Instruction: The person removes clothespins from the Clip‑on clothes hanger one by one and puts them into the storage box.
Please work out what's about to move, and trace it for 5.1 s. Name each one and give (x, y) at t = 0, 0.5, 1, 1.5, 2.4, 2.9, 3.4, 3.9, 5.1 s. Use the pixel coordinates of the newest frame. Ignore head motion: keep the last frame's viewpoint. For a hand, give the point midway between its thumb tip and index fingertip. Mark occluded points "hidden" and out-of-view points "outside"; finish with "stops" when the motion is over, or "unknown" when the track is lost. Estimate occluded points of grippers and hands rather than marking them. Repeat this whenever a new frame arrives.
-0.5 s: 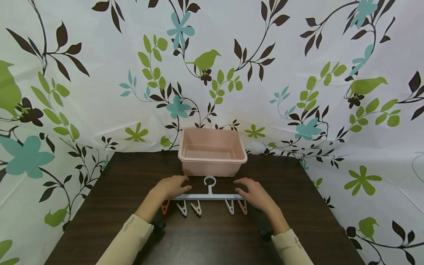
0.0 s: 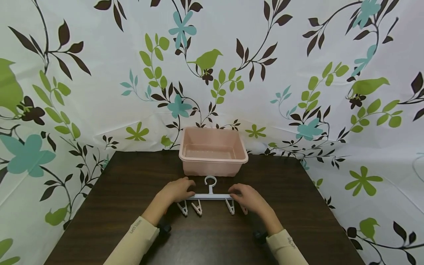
light blue clip hanger: (211, 197) (211, 196) (211, 196) (211, 196) (214, 194) (213, 195) (212, 193) (211, 187) (212, 184)
pink clothespin: (244, 210) (244, 210) (244, 210) (244, 210) (247, 208) (247, 208) hidden hidden (250, 187)
pale grey-white clothespin: (231, 207) (231, 207) (231, 207) (231, 207) (231, 206) (230, 206) (228, 204) (229, 192) (232, 189)
left hand: (192, 193) (192, 197) (193, 200) (193, 200) (199, 200) (207, 201) (209, 201) (210, 195) (209, 192)
right hand: (228, 197) (227, 199) (226, 200) (226, 200) (230, 197) (229, 198) (229, 196) (236, 180) (260, 171)

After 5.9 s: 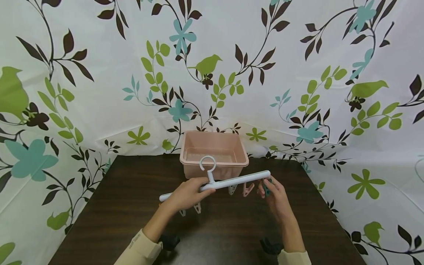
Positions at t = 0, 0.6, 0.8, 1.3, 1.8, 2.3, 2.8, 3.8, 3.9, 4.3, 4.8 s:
light blue clip hanger: (212, 185) (213, 186) (212, 186) (210, 186) (207, 184) (205, 184) (205, 185) (201, 180) (201, 181) (199, 180) (197, 180)
dark teal clothespin: (266, 188) (269, 187) (269, 188) (267, 187) (268, 181) (265, 180) (262, 180) (258, 171) (255, 170) (245, 160) (233, 154)
pink clothespin: (247, 189) (248, 189) (248, 189) (246, 188) (244, 185) (241, 185) (243, 188) (239, 178) (239, 178) (237, 177) (234, 178)
pale grey-white clothespin: (232, 189) (233, 189) (232, 189) (230, 188) (227, 186) (225, 186) (227, 189) (223, 181) (223, 181) (221, 181) (218, 181)
left hand: (209, 194) (209, 194) (209, 194) (207, 194) (204, 193) (202, 193) (203, 195) (198, 190) (198, 190) stops
right hand: (263, 184) (264, 186) (265, 186) (262, 185) (260, 181) (259, 179) (260, 178) (258, 174) (258, 173) (241, 162) (229, 155)

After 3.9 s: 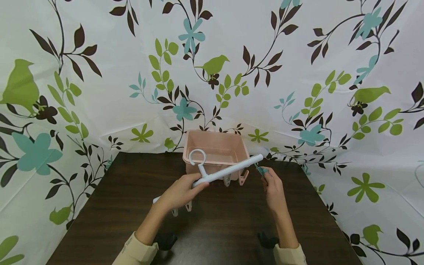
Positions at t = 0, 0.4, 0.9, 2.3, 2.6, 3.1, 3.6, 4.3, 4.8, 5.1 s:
dark teal clothespin: (260, 170) (250, 161) (238, 153) hidden (204, 156) stops
right hand: (262, 173) (245, 162) (233, 155) (223, 150) (225, 149) (229, 158) (237, 171) stops

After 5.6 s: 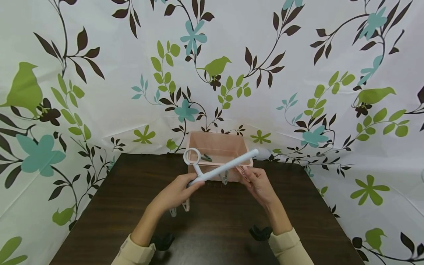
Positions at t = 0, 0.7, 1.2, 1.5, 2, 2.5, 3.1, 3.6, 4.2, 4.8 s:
pink clothespin: (244, 174) (239, 173) (237, 176) (238, 174) (240, 167) (241, 156) (232, 145) (225, 145) hidden hidden
pale grey-white clothespin: (224, 177) (223, 182) (220, 186) (220, 184) (216, 173) (215, 173) (217, 176) stops
left hand: (199, 188) (197, 191) (195, 194) (195, 192) (192, 185) stops
right hand: (244, 176) (236, 175) (232, 178) (233, 176) (239, 171) (239, 157) (228, 144) (219, 145) (218, 144) (212, 147)

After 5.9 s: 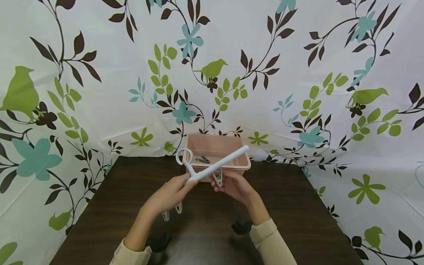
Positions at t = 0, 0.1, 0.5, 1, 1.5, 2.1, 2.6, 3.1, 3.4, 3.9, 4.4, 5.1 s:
light blue clip hanger: (194, 177) (195, 178) (196, 178) (197, 179) (195, 179) (192, 175) (189, 176) (187, 179) (185, 178) (184, 179) (181, 175) (179, 174)
pale grey-white clothespin: (218, 178) (218, 178) (221, 181) (221, 182) (222, 183) (219, 172) (217, 171) (211, 171) (209, 172) (208, 174) (206, 174) (220, 160)
left hand: (192, 187) (192, 188) (194, 188) (194, 189) (193, 189) (192, 186) (189, 186) (186, 188) (184, 188) (181, 190) (180, 185) (179, 183)
right hand: (215, 175) (216, 176) (217, 180) (218, 180) (217, 181) (213, 180) (208, 175) (206, 176) (204, 174) (205, 173) (202, 175) (214, 159)

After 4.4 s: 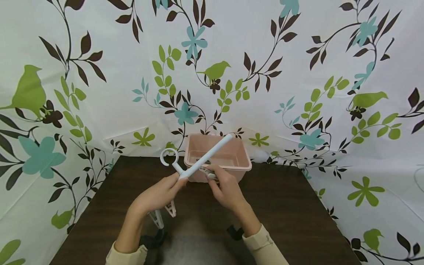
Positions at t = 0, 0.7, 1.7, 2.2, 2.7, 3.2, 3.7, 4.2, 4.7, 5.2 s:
light blue clip hanger: (184, 175) (182, 174) (188, 176) (191, 178) (194, 180) (189, 179) (194, 178) (202, 185) (224, 178) (233, 173)
pale grey-white clothespin: (209, 174) (223, 160) (224, 152) (222, 150) hidden hidden hidden hidden hidden hidden
left hand: (183, 185) (182, 183) (185, 188) (187, 188) (190, 190) (187, 189) (189, 187) (200, 191) (185, 178) (183, 164)
right hand: (205, 175) (216, 160) (219, 154) (215, 151) (217, 151) (242, 140) (222, 166) (207, 189) (226, 181) (236, 178)

